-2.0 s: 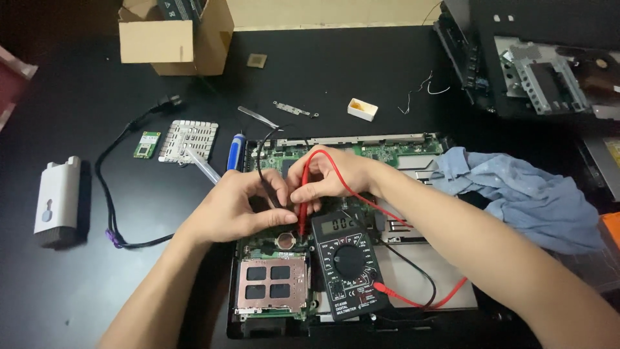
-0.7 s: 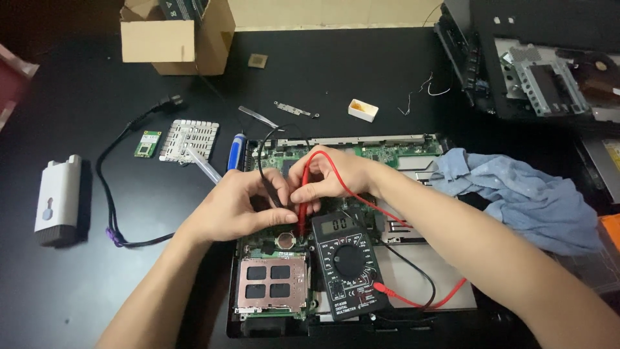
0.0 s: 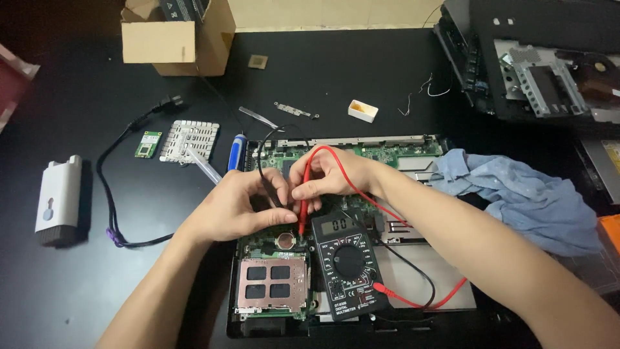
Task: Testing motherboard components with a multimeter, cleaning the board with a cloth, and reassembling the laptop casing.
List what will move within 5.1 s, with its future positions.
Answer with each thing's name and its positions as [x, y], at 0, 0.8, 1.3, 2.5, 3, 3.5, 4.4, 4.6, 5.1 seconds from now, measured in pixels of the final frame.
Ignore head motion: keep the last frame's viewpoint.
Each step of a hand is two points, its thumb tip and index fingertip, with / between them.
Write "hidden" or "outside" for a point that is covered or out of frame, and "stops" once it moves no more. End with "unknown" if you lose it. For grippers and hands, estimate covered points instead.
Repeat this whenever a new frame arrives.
red multimeter probe: [304, 202] [303, 200] [306, 135] [395, 165] stops
black multimeter probe: [274, 198] [273, 198] [216, 144] [348, 150] [347, 162] [348, 167] stops
left hand: [296, 221]/[285, 204] [296, 221]/[287, 202] [215, 128]/[216, 136] [359, 159]/[357, 140] [361, 175]/[352, 164] [360, 180]/[352, 166] [364, 184]/[354, 169] [365, 182]/[354, 169] [360, 181]/[350, 167]
right hand: [290, 199]/[293, 203] [290, 201]/[292, 202] [303, 138]/[304, 128] [382, 163]/[389, 170] stops

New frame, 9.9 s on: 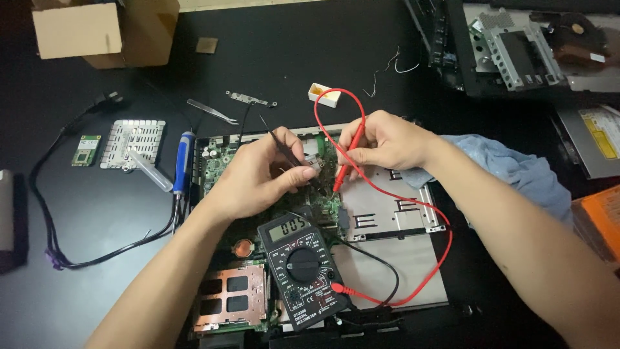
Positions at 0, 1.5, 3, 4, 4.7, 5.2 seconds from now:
red multimeter probe: [347, 161] [343, 139] [344, 140] [343, 141] [343, 147] [344, 146]
left hand: [309, 171]/[298, 159] [305, 160]/[305, 149] [305, 157]/[305, 150] [302, 153]/[300, 149] [310, 163]/[309, 155] [312, 165]/[312, 157]
right hand: [338, 159]/[341, 163] [333, 129]/[338, 139] [333, 129]/[337, 137] [333, 133]/[338, 139] [333, 137]/[340, 144] [334, 137]/[341, 145]

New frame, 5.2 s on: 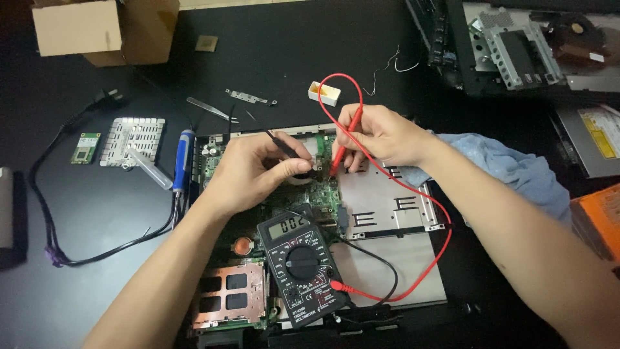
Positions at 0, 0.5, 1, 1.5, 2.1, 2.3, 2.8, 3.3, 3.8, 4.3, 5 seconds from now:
black digital multimeter: [302, 264] [302, 264] [302, 264] [302, 264] [302, 264] [304, 270] [306, 268] [308, 259] [314, 259] [325, 267] [323, 265]
red multimeter probe: [344, 144] [344, 146] [344, 146] [343, 146] [344, 145] [343, 146] [341, 146] [341, 147] [340, 147] [309, 177] [303, 187]
black multimeter probe: [291, 153] [291, 153] [291, 152] [290, 152] [280, 173] [294, 250] [299, 246] [301, 248] hidden hidden hidden
left hand: [312, 162]/[312, 154] [312, 161]/[311, 153] [311, 161]/[310, 154] [311, 159]/[310, 152] [305, 193]/[313, 203] [315, 303]/[332, 274] [292, 261]/[281, 245] [282, 245]/[317, 253] [296, 258]/[303, 251] [310, 261]/[317, 259] [310, 260]/[310, 271]
right hand: [334, 135]/[341, 143] [333, 136]/[340, 143] [334, 135]/[340, 143] [334, 135]/[340, 143] [332, 137]/[338, 145] [335, 135]/[344, 142] [333, 136]/[346, 141] [334, 136]/[347, 140] [333, 137]/[344, 142] [305, 164]/[308, 168] [294, 181]/[306, 181]

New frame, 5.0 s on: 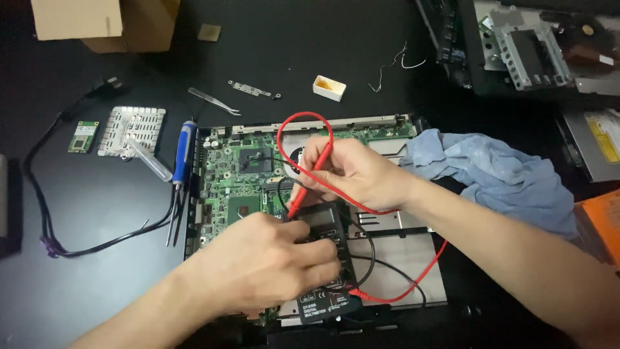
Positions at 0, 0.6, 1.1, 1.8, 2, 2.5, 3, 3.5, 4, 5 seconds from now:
black digital multimeter: [326, 262] [319, 261] [319, 261] [319, 261] [319, 261] [319, 261] [319, 261] [320, 274] [334, 264] [308, 269]
red multimeter probe: [308, 182] [345, 150] [344, 148] [345, 148] [346, 148] [345, 148] [347, 147] [352, 185] [322, 200] [374, 163]
black multimeter probe: hidden [235, 182] [284, 163] [291, 170] [290, 170] [290, 169] [270, 167] hidden hidden [255, 200]
left hand: [314, 257]/[314, 268] [206, 100]/[261, 148] [298, 171]/[294, 160] [304, 177]/[307, 167] [306, 177]/[308, 167] [303, 178]/[306, 170] [283, 159]/[296, 168] [300, 271]/[294, 282] [320, 267]/[310, 275] [300, 190]/[334, 212]
right hand: [299, 176]/[311, 176] [343, 133]/[352, 141] [336, 141]/[341, 147] [336, 138]/[341, 145] [335, 138]/[340, 145] [335, 139]/[340, 146] [337, 135]/[343, 144] [324, 189]/[313, 188] [338, 229]/[294, 213] [346, 118]/[370, 166]

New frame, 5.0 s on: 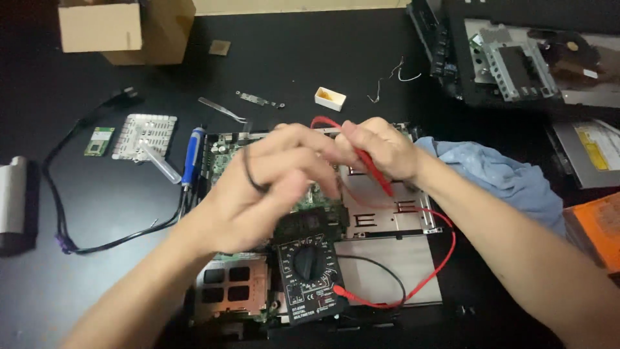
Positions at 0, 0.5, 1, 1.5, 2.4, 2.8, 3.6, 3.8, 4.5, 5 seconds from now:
red multimeter probe: [369, 165] [353, 172] [356, 158] [353, 156] [355, 157] [356, 157] [356, 157] [356, 157] [361, 145] [358, 145]
black multimeter probe: [262, 186] [282, 167] [283, 166] [283, 165] [283, 167] [285, 167] [285, 165] [285, 164] [286, 166] [290, 170]
left hand: [301, 174]/[331, 201] [300, 180]/[302, 168] [303, 176]/[304, 169] [304, 177]/[305, 172] [305, 174]/[306, 171] [306, 176]/[307, 173] [301, 173]/[301, 171] [301, 171]/[302, 169] [300, 171]/[303, 168] [303, 173]/[314, 162]
right hand: [344, 124]/[366, 168] [345, 169]/[360, 162] [339, 160]/[342, 155] [339, 142]/[345, 162] [335, 148]/[340, 167] [337, 148]/[341, 167] [338, 145]/[342, 166] [337, 145]/[341, 166] [351, 112]/[348, 150] [345, 115]/[346, 153]

